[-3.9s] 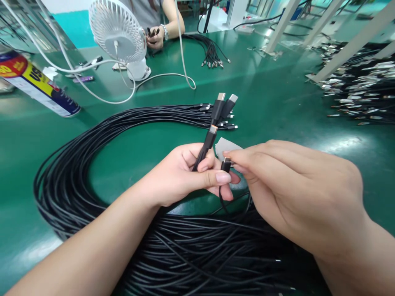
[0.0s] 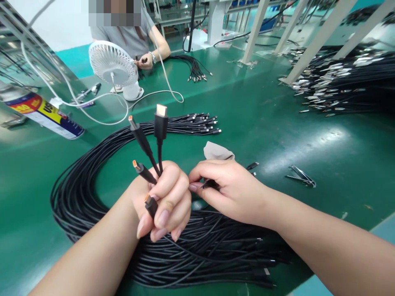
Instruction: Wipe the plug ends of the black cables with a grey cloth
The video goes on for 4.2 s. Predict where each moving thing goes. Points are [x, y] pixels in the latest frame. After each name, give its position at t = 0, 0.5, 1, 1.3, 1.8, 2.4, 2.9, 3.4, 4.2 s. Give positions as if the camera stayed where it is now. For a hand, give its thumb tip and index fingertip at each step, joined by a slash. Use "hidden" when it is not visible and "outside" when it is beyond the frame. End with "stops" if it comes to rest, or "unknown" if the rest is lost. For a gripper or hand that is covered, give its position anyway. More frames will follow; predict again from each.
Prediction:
small bunch of black cables: [157, 168] [146, 166] [146, 166] [148, 167] [146, 168] [153, 167] [184, 151] [182, 151] [197, 157]
black tweezers: [210, 184] [208, 181] [214, 190] [214, 187] [215, 182] [218, 172] [248, 132] stops
left hand: [92, 267]/[144, 199] [103, 253]/[137, 202] [115, 237]/[146, 197] [118, 234]/[149, 198] [115, 240]/[147, 199] [133, 234]/[156, 190] [212, 177]/[186, 168] [211, 172]/[184, 167] [222, 183]/[198, 175]
right hand: [194, 187]/[190, 191] [191, 189]/[185, 188] [198, 186]/[181, 194] [200, 184]/[183, 188] [202, 184]/[187, 192] [194, 184]/[203, 185] [235, 131]/[240, 129] [223, 141]/[225, 137] [201, 163]/[204, 160]

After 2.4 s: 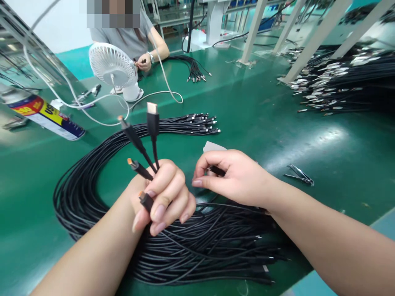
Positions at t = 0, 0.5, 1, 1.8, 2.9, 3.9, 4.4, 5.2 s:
grey cloth: [214, 148] [214, 148] [214, 148] [214, 148] [210, 162] [214, 165] [215, 153] [213, 154]
small bunch of black cables: [152, 167] [183, 151] [181, 151] [196, 157] [191, 155] stops
black tweezers: [217, 171] [246, 132] stops
left hand: [134, 231]/[156, 190] [210, 176]/[185, 168] [210, 171]/[184, 167] [220, 182]/[197, 175] [217, 175]/[202, 171] [216, 173]/[190, 170] stops
right hand: [193, 183]/[201, 184] [233, 131]/[239, 128] [222, 141]/[224, 137] [199, 163]/[202, 160] [212, 140]/[205, 161] [200, 155]/[208, 164] [210, 136]/[220, 150] [206, 146]/[206, 153]

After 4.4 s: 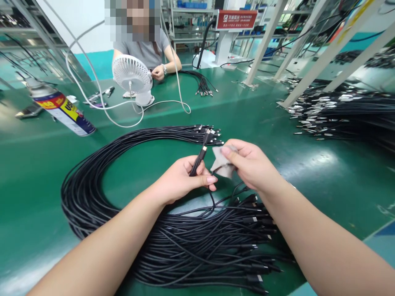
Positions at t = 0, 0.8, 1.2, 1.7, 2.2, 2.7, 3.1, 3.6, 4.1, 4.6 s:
grey cloth: [223, 162] [220, 163] [242, 182] [223, 155] [221, 161] [239, 138] [220, 163] [232, 146] [227, 158] [227, 160]
small bunch of black cables: [198, 161] [200, 160] [201, 153] [205, 156] [206, 162] [203, 155] [208, 155] [205, 155] [203, 156] [202, 152]
left hand: [223, 180]/[199, 176] [221, 182]/[200, 176] [211, 157]/[206, 171] [218, 163]/[206, 171] [223, 167]/[215, 176] [218, 166]/[210, 173] [223, 172]/[214, 174] [219, 168]/[214, 174] [218, 167]/[213, 171] [215, 158]/[211, 168]
right hand: [221, 147]/[226, 160] [216, 155]/[214, 161] [231, 172]/[242, 179] [226, 139]/[218, 147] [212, 155]/[212, 165] [232, 133]/[235, 146] [213, 159]/[215, 164] [226, 138]/[227, 149] [230, 133]/[217, 157] [223, 140]/[219, 148]

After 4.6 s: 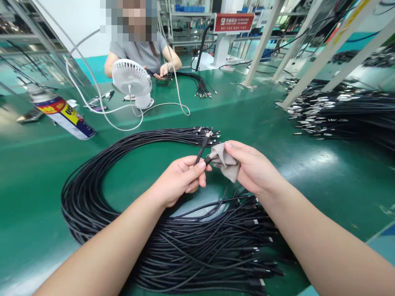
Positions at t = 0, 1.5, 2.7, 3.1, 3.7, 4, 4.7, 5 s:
grey cloth: [226, 162] [217, 177] [220, 178] [222, 167] [219, 176] [219, 172] [228, 166] [226, 173]
small bunch of black cables: [201, 155] [201, 154] [207, 156] [206, 157] [212, 151] [211, 151] [208, 156] [208, 156]
left hand: [213, 160]/[211, 170] [217, 167]/[210, 175] [214, 163]/[212, 181] stops
right hand: [222, 142]/[218, 150] [217, 161]/[208, 165] [215, 160]/[211, 165] [220, 149]/[220, 155] [212, 159]/[220, 170] [216, 158]/[220, 168] [226, 150]/[228, 161] [219, 157]/[221, 165]

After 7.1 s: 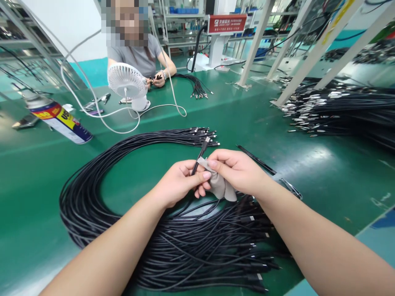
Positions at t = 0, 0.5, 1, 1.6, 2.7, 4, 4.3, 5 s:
grey cloth: [220, 183] [219, 171] [220, 176] [217, 161] [212, 181] [214, 180] [217, 167] [212, 165]
left hand: [218, 175]/[207, 179] [214, 168]/[209, 181] stops
right hand: [206, 162]/[209, 173] [216, 151]/[216, 160] [209, 157]/[211, 162] [217, 146]/[221, 148] [206, 163]/[211, 171] [211, 158]/[214, 168] [216, 147]/[218, 155] [214, 151]/[215, 158]

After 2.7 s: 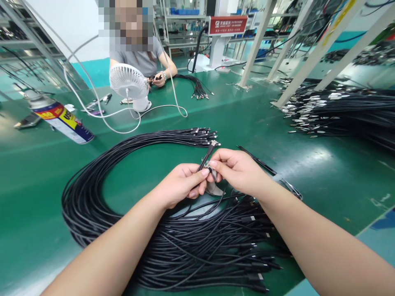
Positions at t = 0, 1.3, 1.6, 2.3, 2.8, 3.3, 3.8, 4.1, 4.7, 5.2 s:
grey cloth: [213, 181] [215, 180] [218, 167] [213, 165] [210, 176] [214, 179] [227, 156] [221, 163] [225, 171] [222, 161]
small bunch of black cables: [206, 157] [205, 157] [205, 157] [195, 155] [197, 157] [197, 154] [211, 168] [209, 167] [215, 168] [202, 161]
left hand: [216, 170]/[212, 182] [216, 168]/[212, 179] [214, 168]/[212, 178] [215, 170]/[203, 175] [219, 175]/[204, 175] [207, 162]/[206, 171] [218, 178]/[208, 189] [219, 179]/[211, 188] [224, 180]/[223, 182] [216, 167]/[215, 161]
right hand: [206, 163]/[212, 171] [212, 158]/[215, 168] [217, 147]/[219, 155] [215, 151]/[216, 158] [208, 160]/[209, 169] [218, 170]/[221, 179] [231, 139]/[227, 145] [216, 144]/[216, 156] [210, 157]/[210, 166] [214, 149]/[212, 149]

